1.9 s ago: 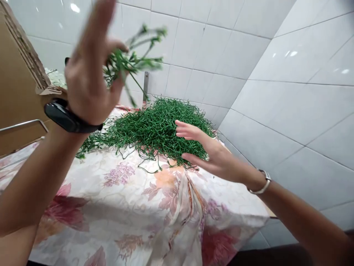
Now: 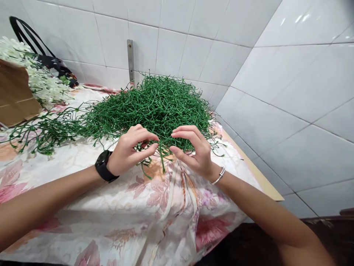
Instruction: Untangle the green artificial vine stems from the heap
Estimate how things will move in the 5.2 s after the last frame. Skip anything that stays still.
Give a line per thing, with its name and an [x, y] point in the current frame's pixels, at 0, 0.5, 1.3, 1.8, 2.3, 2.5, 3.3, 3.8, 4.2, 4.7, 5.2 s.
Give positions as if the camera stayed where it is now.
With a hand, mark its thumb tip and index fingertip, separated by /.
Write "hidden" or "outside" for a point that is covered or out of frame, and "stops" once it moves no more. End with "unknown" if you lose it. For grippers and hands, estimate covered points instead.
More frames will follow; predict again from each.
small tangled bunch of green stems: [152, 151] [152, 156] [152, 156] [151, 156] [151, 157] [151, 157] [154, 161] [151, 160] stops
left hand: [157, 145]/[158, 144] [161, 152]/[158, 150] [161, 152]/[159, 148] [161, 151]/[163, 145] [159, 151]/[159, 149] [160, 153]/[160, 150] [160, 155]/[159, 155] [160, 153]/[162, 153] [164, 159]/[162, 157] [162, 153]/[165, 154] [162, 154]/[163, 154]
right hand: [172, 149]/[173, 137] [168, 154]/[168, 147] [165, 156]/[161, 148] [166, 153]/[164, 149] [165, 153]/[163, 149] [165, 152]/[164, 150] [166, 156]/[168, 158] [169, 152]/[167, 152] [172, 151]/[168, 153] [173, 149]/[168, 147] [169, 152]/[159, 139]

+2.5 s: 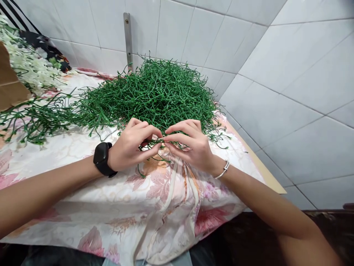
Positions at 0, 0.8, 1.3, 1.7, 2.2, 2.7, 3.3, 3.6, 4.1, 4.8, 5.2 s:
small tangled bunch of green stems: [152, 149] [154, 152] [152, 152] [149, 154] [150, 155] [151, 154] [154, 157] [153, 160] [155, 148] [154, 147] [152, 150]
single green plastic stem: hidden hidden hidden hidden hidden hidden [172, 135] [219, 97] hidden hidden hidden
left hand: [161, 144]/[161, 140] [162, 146]/[161, 146] [162, 144]/[163, 144] [165, 150]/[164, 149] [164, 144]/[167, 145] [164, 145]/[165, 145] [164, 143]/[163, 147] [162, 143]/[162, 146] [157, 138]/[164, 132] [162, 145]/[167, 130] [154, 144]/[166, 128]
right hand: [167, 143]/[165, 141] [168, 147]/[170, 150] [171, 143]/[169, 143] [175, 141]/[170, 144] [175, 140]/[170, 137] [171, 143]/[161, 128] [181, 126]/[190, 126] [225, 92]/[227, 91] [189, 118]/[184, 109] [166, 145]/[167, 144] [164, 151]/[163, 144]

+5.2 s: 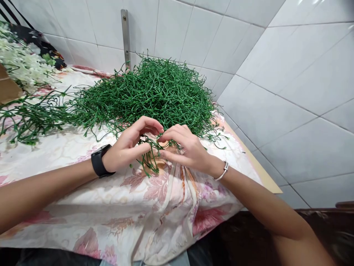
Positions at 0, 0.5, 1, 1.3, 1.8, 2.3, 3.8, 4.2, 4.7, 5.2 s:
single green plastic stem: hidden hidden [180, 119] [191, 114] hidden hidden hidden hidden hidden hidden
left hand: [152, 145]/[164, 129] [152, 139]/[161, 125] [149, 135]/[154, 119] [153, 134]/[155, 120] [157, 140]/[162, 125] [164, 148]/[163, 136] [160, 142]/[159, 140] [160, 141]/[160, 138] [160, 143]/[161, 141] [162, 142]/[161, 143]
right hand: [162, 152]/[161, 144] [165, 148]/[158, 145] [184, 122]/[180, 115] [193, 117]/[187, 106] [162, 148]/[161, 143] [171, 145]/[176, 150] [168, 145]/[169, 145] [167, 140]/[164, 133] [170, 141]/[160, 125] [174, 129]/[179, 125]

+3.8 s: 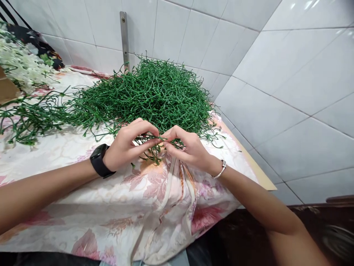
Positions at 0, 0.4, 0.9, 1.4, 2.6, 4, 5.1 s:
small tangled bunch of green stems: [150, 147] [151, 147] [151, 149] [149, 151] [151, 142] [151, 151] [152, 154]
left hand: [160, 141]/[159, 139] [159, 140]/[159, 137] [160, 143]/[160, 140] [161, 141]/[160, 143] [160, 140]/[160, 127] [159, 142]/[161, 141] [162, 138]/[162, 144]
right hand: [167, 144]/[168, 144] [166, 139]/[163, 133] [169, 140]/[159, 125] [173, 129]/[177, 125] [169, 138]/[168, 140] [167, 143]/[156, 131] [180, 121]/[181, 116]

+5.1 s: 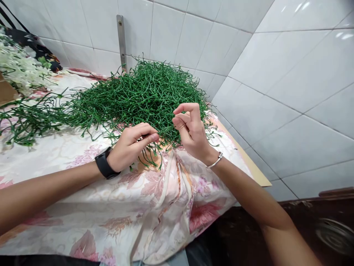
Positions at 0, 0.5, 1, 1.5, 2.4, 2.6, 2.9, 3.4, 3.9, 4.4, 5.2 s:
small tangled bunch of green stems: [148, 152] [143, 153] [146, 145] [149, 144] [148, 144] [148, 144] [151, 145] [152, 145] [149, 149] [144, 151] [142, 151]
single green plastic stem: [174, 120] [208, 104] hidden hidden hidden hidden hidden hidden hidden hidden hidden
single green plastic stem: hidden hidden hidden hidden hidden hidden hidden hidden [160, 135] [178, 119] [221, 83]
left hand: [158, 136]/[158, 142] [153, 135]/[153, 141] [153, 128]/[153, 126] [157, 135]/[156, 129] [156, 139]/[154, 134] [155, 140]/[155, 133] [155, 138]/[155, 132] [157, 137]/[157, 130] [157, 136]/[158, 140] [156, 135]/[156, 143] [154, 130]/[155, 141]
right hand: [175, 119]/[176, 114] [217, 91]/[213, 86] [173, 119]/[166, 116] [162, 131]/[160, 132] [160, 135]/[158, 135] [160, 135]/[157, 136] [162, 132]/[161, 133] [163, 133]/[161, 135] [171, 130]/[159, 120] [190, 111]/[185, 105] [229, 80]/[231, 76]

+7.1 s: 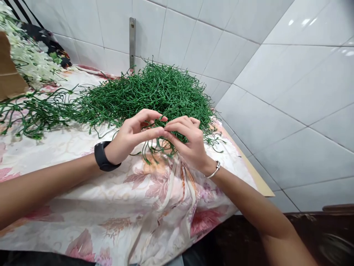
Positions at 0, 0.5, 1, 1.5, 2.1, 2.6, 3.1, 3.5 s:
left hand: [162, 130]/[165, 120] [161, 132]/[160, 127] [160, 133]/[158, 129] [161, 135]/[159, 132] [158, 135]/[160, 130] [160, 136]/[163, 131] [159, 137]/[156, 136] [157, 139]/[160, 136]
right hand: [164, 133]/[164, 134] [176, 122]/[167, 121] [164, 140]/[164, 125] [168, 134]/[162, 131] [166, 138]/[163, 130] [166, 139]/[164, 129] [165, 139]/[161, 134] [167, 139]/[163, 136]

